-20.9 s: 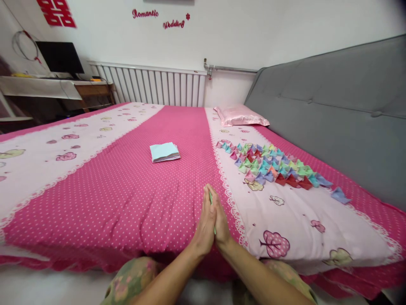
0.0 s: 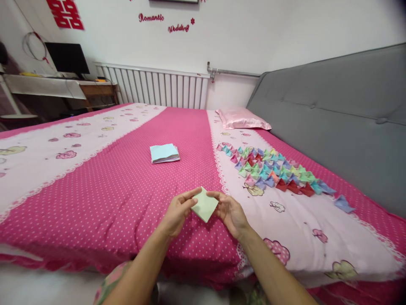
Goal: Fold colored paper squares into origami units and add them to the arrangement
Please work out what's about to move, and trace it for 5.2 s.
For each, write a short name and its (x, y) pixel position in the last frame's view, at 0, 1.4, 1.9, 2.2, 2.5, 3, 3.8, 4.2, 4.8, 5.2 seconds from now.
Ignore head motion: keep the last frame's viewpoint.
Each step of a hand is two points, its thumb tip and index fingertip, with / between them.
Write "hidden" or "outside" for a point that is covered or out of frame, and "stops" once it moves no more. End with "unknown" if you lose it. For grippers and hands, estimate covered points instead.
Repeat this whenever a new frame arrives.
light green origami paper: (204, 205) (213, 204) (209, 223) (214, 213) (217, 205) (208, 217) (196, 199) (199, 200) (197, 202) (199, 207)
left hand: (199, 200)/(202, 189) (216, 219)/(216, 212) (211, 207)/(210, 210) (208, 203)/(209, 207) (202, 199)/(202, 204) (210, 209)/(207, 222) (193, 192)/(196, 197) (197, 193)/(200, 195) (196, 197)/(198, 195) (198, 201)/(201, 200)
right hand: (218, 199)/(210, 194) (221, 192)/(221, 195) (209, 203)/(210, 207) (215, 196)/(216, 199) (223, 190)/(224, 192) (208, 202)/(206, 205) (217, 193)/(215, 196) (206, 205)/(206, 194) (212, 208)/(209, 190) (212, 207)/(206, 199)

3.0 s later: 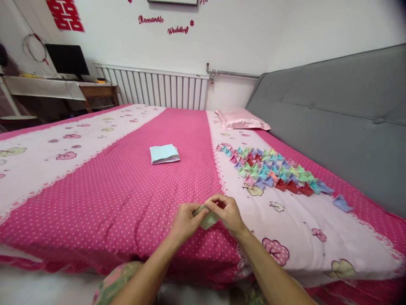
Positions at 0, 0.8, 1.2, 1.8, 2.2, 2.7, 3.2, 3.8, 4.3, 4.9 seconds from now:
light green origami paper: (208, 217) (196, 199) (199, 200) (197, 202) (199, 207) (200, 209) (205, 210) (208, 210) (209, 214) (203, 206)
left hand: (210, 209)/(207, 222) (193, 192)/(196, 197) (196, 193)/(200, 196) (196, 197)/(198, 195) (198, 201)/(200, 200) (200, 202)/(203, 202) (201, 200)/(208, 203) (209, 207)/(214, 205) (212, 214)/(211, 217) (203, 201)/(206, 203)
right hand: (207, 202)/(206, 205) (217, 193)/(215, 196) (206, 205)/(206, 194) (212, 208)/(208, 190) (211, 207)/(205, 199) (212, 211)/(202, 206) (207, 207)/(206, 209) (208, 206)/(217, 196) (208, 204)/(208, 206) (212, 200)/(211, 205)

